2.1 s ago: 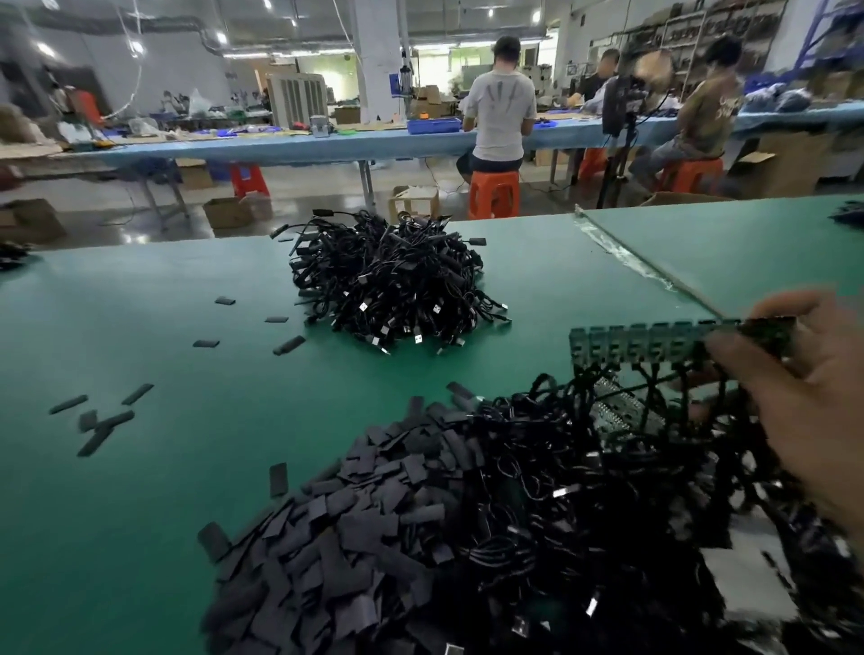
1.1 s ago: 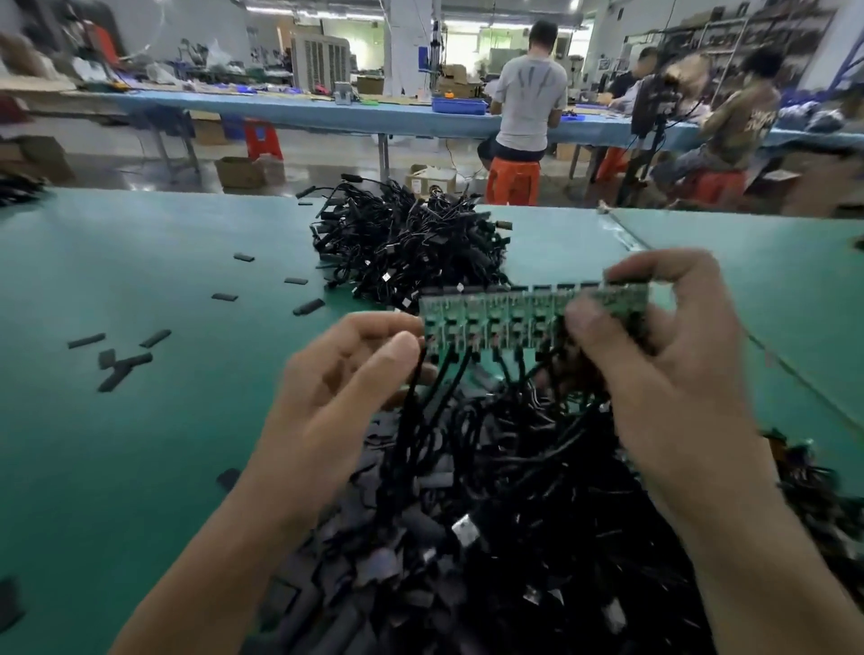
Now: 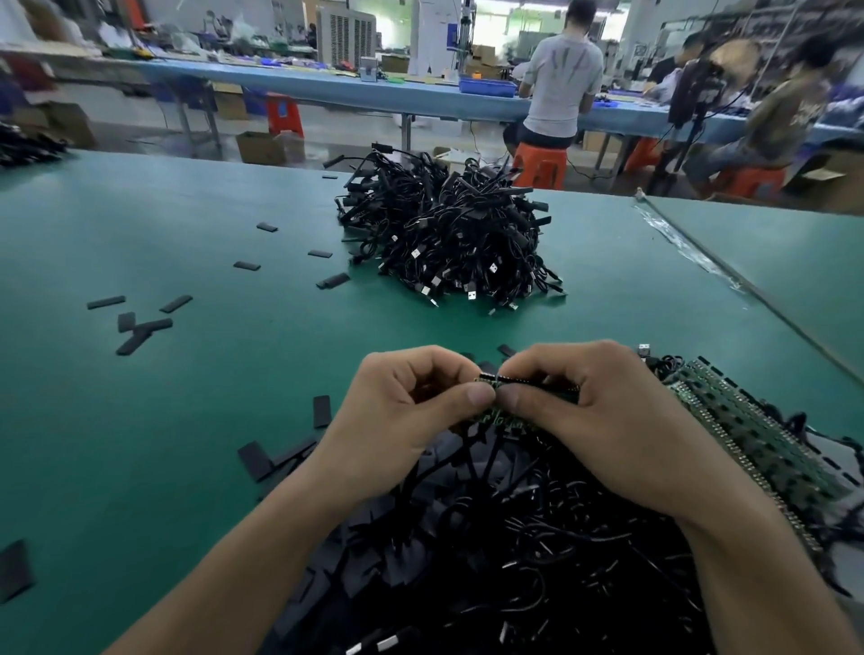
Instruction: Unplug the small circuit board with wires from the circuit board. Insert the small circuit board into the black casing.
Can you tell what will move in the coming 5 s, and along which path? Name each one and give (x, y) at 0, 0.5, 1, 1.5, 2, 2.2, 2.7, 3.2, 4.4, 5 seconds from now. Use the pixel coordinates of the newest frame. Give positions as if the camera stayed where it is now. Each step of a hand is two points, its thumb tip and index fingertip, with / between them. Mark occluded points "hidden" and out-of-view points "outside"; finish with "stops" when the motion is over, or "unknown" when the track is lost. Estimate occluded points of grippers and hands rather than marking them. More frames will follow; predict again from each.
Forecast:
green circuit board strip with cables: (513, 402) (518, 408) (645, 439) (680, 443) stops
small circuit board with USB cable: (483, 392) (448, 383) (364, 301) (394, 393) (435, 380) (459, 386) (460, 379) (454, 397) (454, 425) (456, 433)
black sleeve casing: hidden hidden hidden hidden (487, 409) (480, 406) (480, 404) (494, 404) (493, 425) (496, 431)
left hand: (491, 395)/(487, 396) (462, 364)/(467, 383) (352, 296)/(378, 304) (385, 386)/(390, 388) (421, 386)/(412, 396) (451, 396)/(442, 408) (456, 392)/(457, 411) (444, 410)/(453, 425) (445, 420)/(437, 460) (457, 426)/(452, 462)
right hand: (490, 387)/(492, 390) (504, 388)/(502, 399) (617, 415)/(620, 389) (469, 462)/(462, 427) (485, 415)/(489, 414) (488, 407)/(483, 372) (478, 412)/(482, 394) (484, 411)/(486, 383) (479, 436)/(472, 412) (467, 447)/(466, 425)

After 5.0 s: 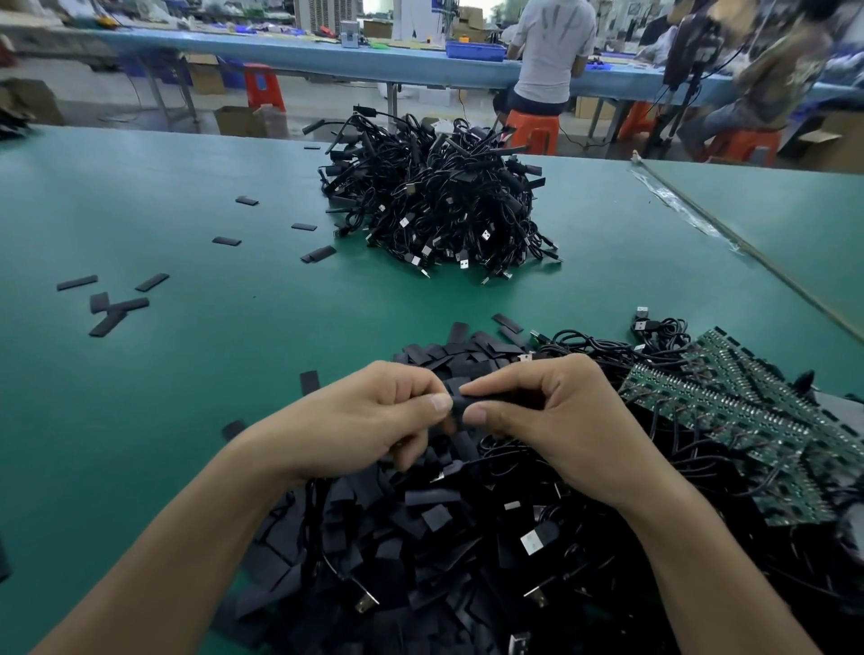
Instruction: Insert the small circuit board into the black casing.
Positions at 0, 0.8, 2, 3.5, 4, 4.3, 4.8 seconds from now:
small circuit board with USB cable: (450, 402) (446, 387) (445, 402) (445, 401) (442, 405) (441, 380) (443, 383)
black sleeve casing: (491, 398) (491, 388) (488, 398) (485, 404) (484, 403) (470, 366) (473, 365)
left hand: (451, 395)/(447, 432) (443, 386)/(428, 387) (448, 399)/(443, 424) (442, 399)/(440, 421) (442, 404)/(449, 427) (436, 382)/(442, 405) (444, 383)/(450, 404)
right hand: (461, 416)/(460, 393) (466, 395)/(465, 369) (458, 407)/(456, 376) (457, 407)/(454, 377) (452, 410)/(449, 367) (485, 363)/(491, 343) (485, 364)/(496, 341)

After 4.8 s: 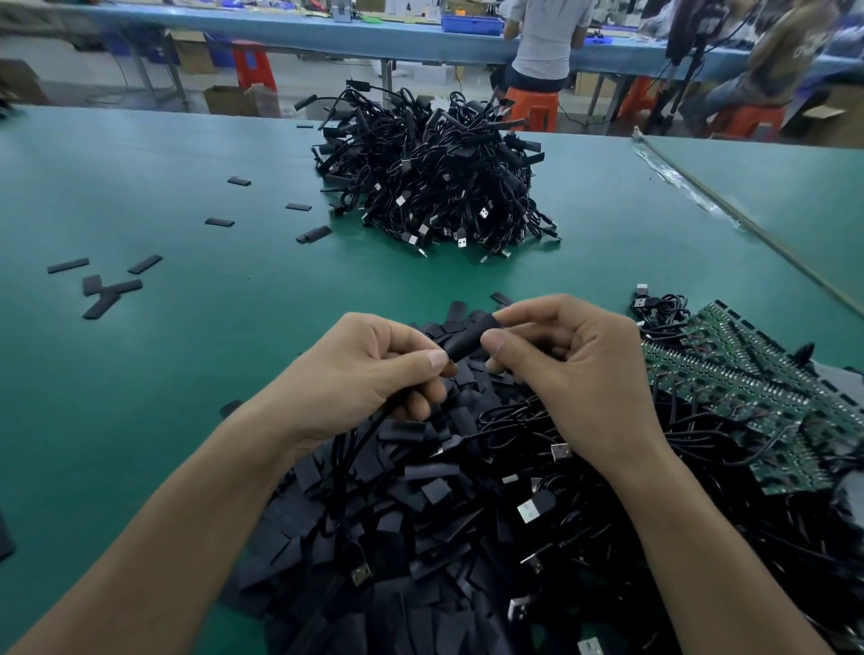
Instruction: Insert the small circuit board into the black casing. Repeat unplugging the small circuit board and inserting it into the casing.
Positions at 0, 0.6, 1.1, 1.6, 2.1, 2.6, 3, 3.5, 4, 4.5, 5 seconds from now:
green circuit board strip with cables: (689, 377) (689, 377) (645, 353) (570, 339) (531, 357) (526, 373) (519, 385) (522, 385) (519, 391) (530, 399) (560, 350)
small circuit board with USB cable: (440, 357) (338, 262) (336, 303) (320, 334) stops
black sleeve casing: (470, 338) (370, 239) (355, 286) (362, 285) stops
small circuit board with USB cable: hidden hidden hidden hidden (502, 345) (493, 354) (485, 363) (491, 354) (485, 355) (494, 364) (451, 298)
left hand: (441, 359)/(448, 379) (334, 272)/(345, 298) (351, 333)/(337, 300) (498, 366)/(498, 337) (506, 364)/(506, 359) (517, 379)/(491, 364) (495, 388)/(475, 390) (513, 388)/(484, 372) (503, 377)/(491, 373) (525, 404)/(492, 387) (475, 300)/(476, 317)
right hand: (482, 338)/(493, 314) (529, 331)/(531, 291) (609, 360)/(617, 321) (544, 330)/(541, 322) (499, 341)/(511, 345) (494, 355)/(500, 360) (489, 366)/(495, 377) (494, 360)/(503, 349) (497, 344)/(488, 363) (502, 349)/(498, 369) (537, 294)/(539, 320)

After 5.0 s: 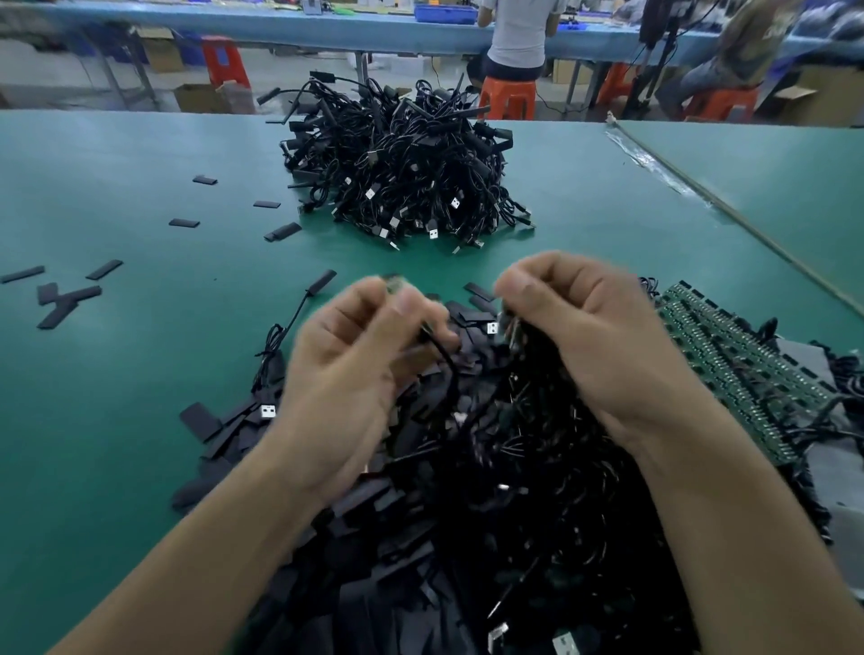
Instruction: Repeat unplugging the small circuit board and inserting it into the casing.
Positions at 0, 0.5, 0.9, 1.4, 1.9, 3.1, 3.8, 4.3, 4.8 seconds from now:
green circuit board strip with cables: (517, 338) (553, 342) (582, 346) stops
small circuit board with USB cable: (398, 289) (353, 258) (368, 323) (370, 330) (385, 336) (408, 339) (409, 356) stops
black sleeve casing: hidden hidden hidden (418, 371) (423, 365) (454, 338) (450, 359) (462, 347) (459, 349)
left hand: (423, 290)/(425, 308) (342, 250)/(361, 261) (353, 319)/(377, 310) (353, 325)/(375, 318) (407, 347)/(408, 324) (390, 335)/(414, 335) (415, 359)/(411, 345) (408, 351)/(403, 359) (403, 353)/(406, 367)
right hand: (493, 282)/(496, 308) (552, 285)/(564, 239) (392, 416)/(388, 350) (417, 367)/(405, 364) (412, 385)/(429, 387) (432, 352)/(430, 326) (423, 374)/(411, 351) (433, 361)/(430, 325) (433, 361)/(427, 325)

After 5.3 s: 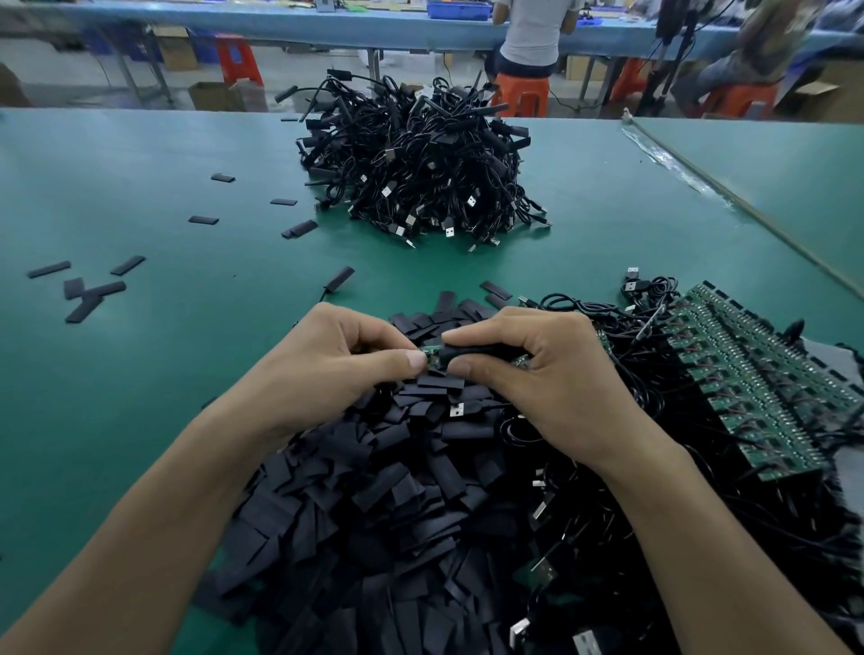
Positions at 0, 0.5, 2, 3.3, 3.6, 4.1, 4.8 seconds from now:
green circuit board strip with cables: (605, 346) (605, 346) (605, 346) (516, 372) (512, 383) (603, 332) (629, 341)
small circuit board with USB cable: (431, 357) (432, 357) (438, 316) (301, 296) stops
black sleeve casing: (475, 354) (475, 351) (497, 286) (251, 286) stops
small circuit board with USB cable: hidden hidden hidden (481, 348) (478, 360) (329, 240) (382, 269)
left hand: (436, 358)/(429, 367) (430, 357)/(436, 370) (434, 343)/(427, 350) (493, 364)/(482, 366) (494, 375)/(486, 381) (346, 240)/(359, 258) (363, 285)/(395, 264)
right hand: (448, 366)/(443, 329) (448, 363)/(449, 339) (522, 282)/(518, 272) (483, 341)/(494, 356) (486, 351)/(492, 372) (591, 305)/(582, 308) (442, 420)/(422, 399)

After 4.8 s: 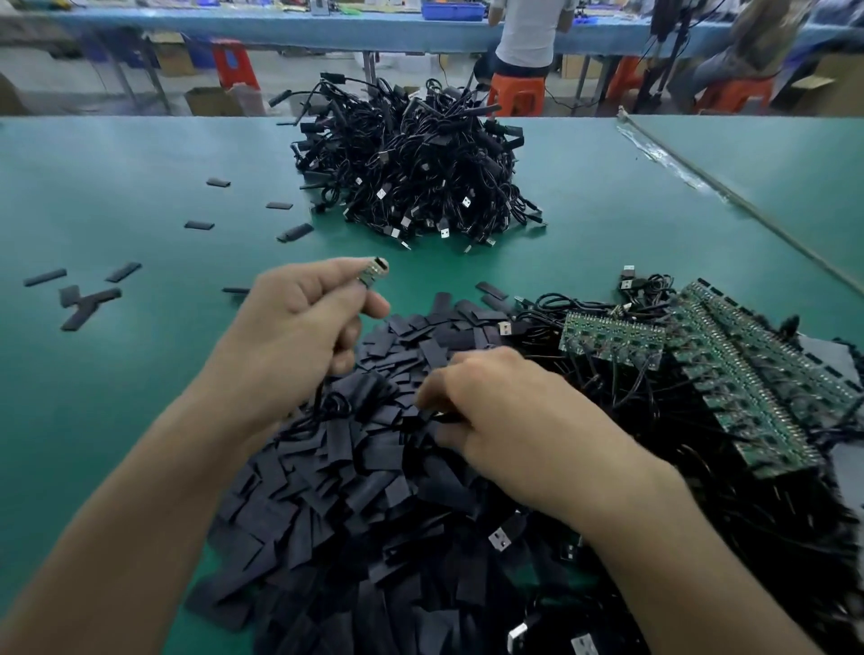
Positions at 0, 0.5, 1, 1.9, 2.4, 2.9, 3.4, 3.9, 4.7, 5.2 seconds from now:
small circuit board with USB cable: (374, 271) (394, 328) (416, 342) (435, 357) (437, 357) (435, 367) (436, 358) (440, 363) (439, 364) (437, 374)
black sleeve casing: hidden (439, 376) (445, 355) (472, 350) (475, 354) (471, 365) (471, 356) (476, 358) (473, 359) (472, 365)
left hand: (355, 288)/(387, 266) (383, 333)/(413, 326) (427, 355)/(428, 365) (411, 356)/(447, 350) (419, 357)/(434, 354) (424, 359)/(432, 341) (444, 359)/(432, 355) (441, 365)/(427, 385) (426, 375)/(436, 374) (426, 384)/(436, 382)
right hand: (437, 421)/(417, 401) (440, 388)/(450, 392) (449, 355)/(441, 348) (450, 368)/(457, 334) (455, 380)/(460, 342) (453, 390)/(454, 355) (455, 373)/(458, 348) (454, 380)/(455, 346) (455, 385)/(456, 350) (453, 387)/(452, 353)

